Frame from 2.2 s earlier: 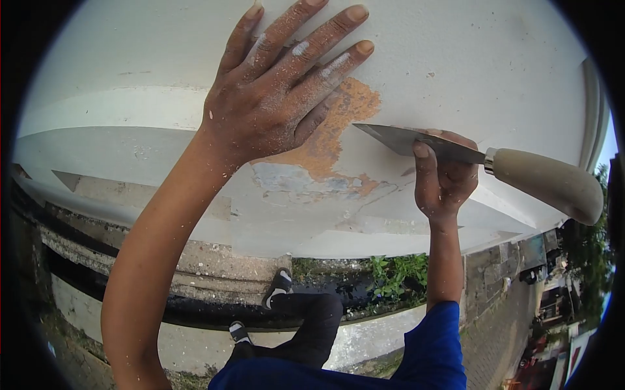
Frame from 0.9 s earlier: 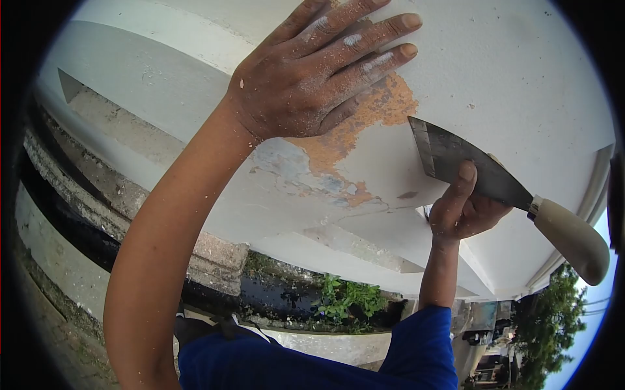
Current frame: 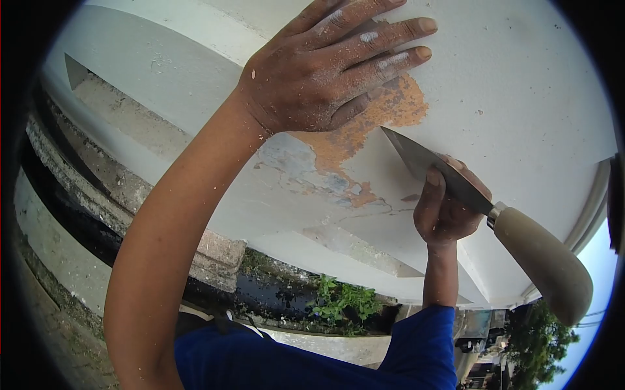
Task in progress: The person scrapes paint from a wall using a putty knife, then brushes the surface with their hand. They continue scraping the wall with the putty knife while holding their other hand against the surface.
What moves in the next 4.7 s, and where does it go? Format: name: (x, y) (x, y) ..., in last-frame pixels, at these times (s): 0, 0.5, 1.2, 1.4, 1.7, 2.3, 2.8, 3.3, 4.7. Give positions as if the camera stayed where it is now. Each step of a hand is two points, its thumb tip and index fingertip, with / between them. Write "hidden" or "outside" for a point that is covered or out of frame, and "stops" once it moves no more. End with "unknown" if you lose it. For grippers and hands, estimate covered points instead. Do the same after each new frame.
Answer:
putty knife with beige handle: (492, 213) (513, 194) (528, 200) (529, 198) (493, 226) (480, 206) (526, 202) (496, 214) (425, 227)
left hand: (395, 95)/(421, 55) (388, 92)/(411, 57) (387, 90)/(420, 57) (387, 92)/(418, 56) (383, 95)/(419, 56) (382, 94)/(418, 58) (380, 89)/(416, 57) (386, 92)/(421, 56) (376, 92)/(416, 57)
right hand: (437, 173)/(466, 163) (444, 166)/(474, 160) (452, 168)/(479, 157) (455, 163)/(486, 152) (445, 174)/(467, 166) (435, 178)/(461, 170) (458, 170)/(482, 164) (441, 174)/(469, 169) (394, 193)/(407, 184)

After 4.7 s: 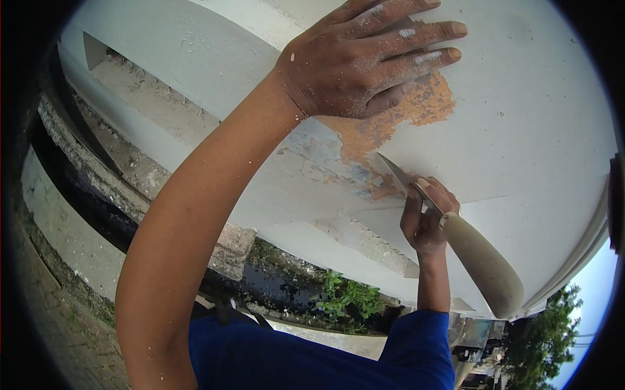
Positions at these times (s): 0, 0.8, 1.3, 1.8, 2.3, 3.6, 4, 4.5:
putty knife with beige handle: (445, 219) (474, 205) (527, 191) (478, 197) (537, 196) (470, 190) (483, 186) (505, 199)
left hand: (410, 85)/(448, 57) (427, 87)/(452, 55) (425, 87)/(448, 55) (430, 88)/(455, 57) (414, 84)/(436, 53) unknown
right hand: (417, 185)/(431, 176) (446, 168)/(473, 158) (462, 164)/(486, 155) (452, 166)/(476, 157) (457, 161)/(484, 152) (427, 169)/(438, 158) (437, 168)/(459, 157) (451, 171)/(476, 164)

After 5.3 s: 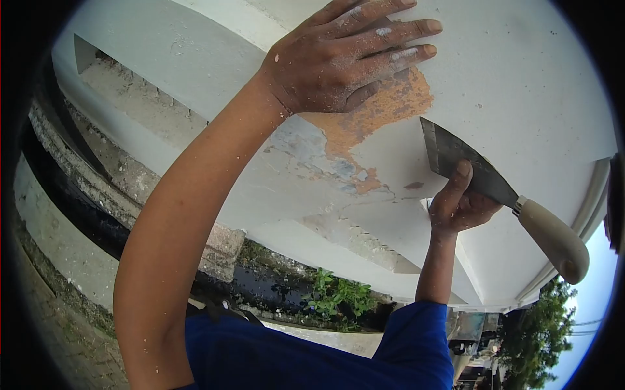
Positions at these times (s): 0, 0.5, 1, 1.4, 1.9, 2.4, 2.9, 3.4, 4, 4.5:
putty knife with beige handle: (516, 203) (484, 184) (460, 193) (422, 192) (448, 197) (460, 195) (398, 196) (443, 216) (423, 223) (455, 231)
right hand: (455, 164)/(491, 164) (439, 159)/(463, 156) (423, 166)/(439, 158) (403, 171)/(422, 160) (401, 171)/(420, 155) (401, 173)/(436, 157) (378, 182)/(387, 174) (407, 193)/(417, 188) (395, 201)/(405, 197) (408, 199)/(425, 194)

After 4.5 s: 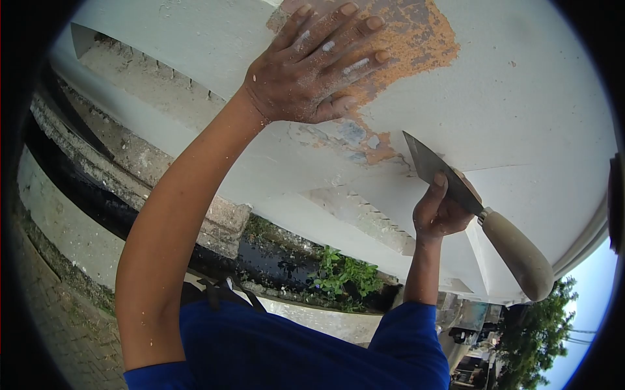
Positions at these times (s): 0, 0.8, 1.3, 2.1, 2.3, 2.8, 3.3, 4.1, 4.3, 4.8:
putty knife with beige handle: (481, 214) (467, 207) (478, 206) (485, 201) (475, 201) (452, 192) (485, 199) (465, 198) (454, 191) (472, 190)
left hand: (358, 99)/(376, 52) (359, 100)/(378, 53) (359, 97)/(377, 53) (359, 97)/(377, 51) (359, 99)/(380, 54) (358, 97)/(376, 54) (350, 91)/(375, 54) (352, 93)/(377, 55) (354, 92)/(381, 55) (351, 90)/(385, 62)
right hand: (428, 171)/(449, 166) (425, 170)/(444, 167) (431, 171)/(449, 168) (432, 166)/(451, 161) (428, 166)/(446, 160) (421, 164)/(436, 162) (431, 163)/(452, 157) (420, 162)/(440, 157) (413, 164)/(431, 156) (420, 163)/(439, 156)

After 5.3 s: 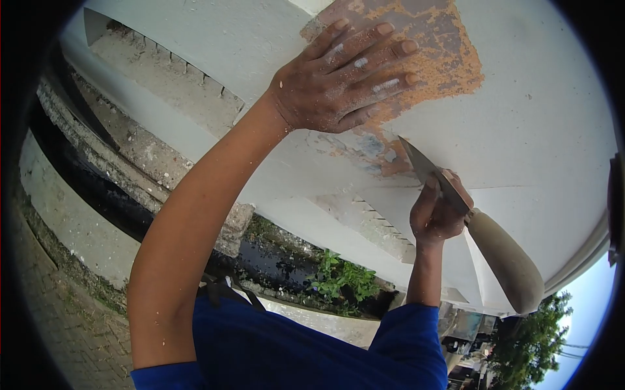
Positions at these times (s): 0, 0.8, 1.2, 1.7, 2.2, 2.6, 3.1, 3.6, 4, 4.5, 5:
putty knife with beige handle: (470, 215) (480, 222) (476, 210) (468, 212) (475, 209) (488, 208) (435, 200) (489, 212) (491, 218) (459, 206) (484, 218)
right hand: (428, 177)/(448, 176) (443, 181)/(461, 177) (435, 180)/(450, 175) (430, 178)/(447, 175) (435, 178)/(449, 174) (442, 178)/(461, 176) (422, 176)/(437, 172) (444, 177)/(461, 172) (445, 177)/(460, 177) (436, 178)/(454, 176) (438, 180)/(460, 176)

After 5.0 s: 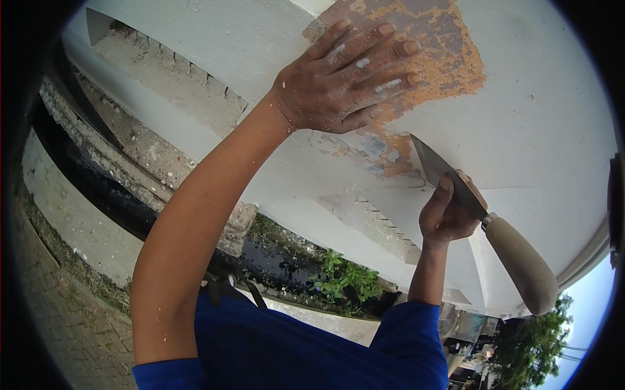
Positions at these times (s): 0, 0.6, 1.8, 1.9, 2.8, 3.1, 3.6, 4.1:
putty knife with beige handle: (486, 219) (455, 217) (460, 207) (485, 217) (469, 203) (454, 205) (496, 203) (501, 230)
right hand: (441, 181)/(462, 177) (421, 180)/(433, 173) (419, 176)/(435, 171) (435, 177)/(454, 174) (425, 168)/(442, 164) (415, 171)/(429, 166) (439, 165)/(464, 159) (453, 186)/(479, 181)

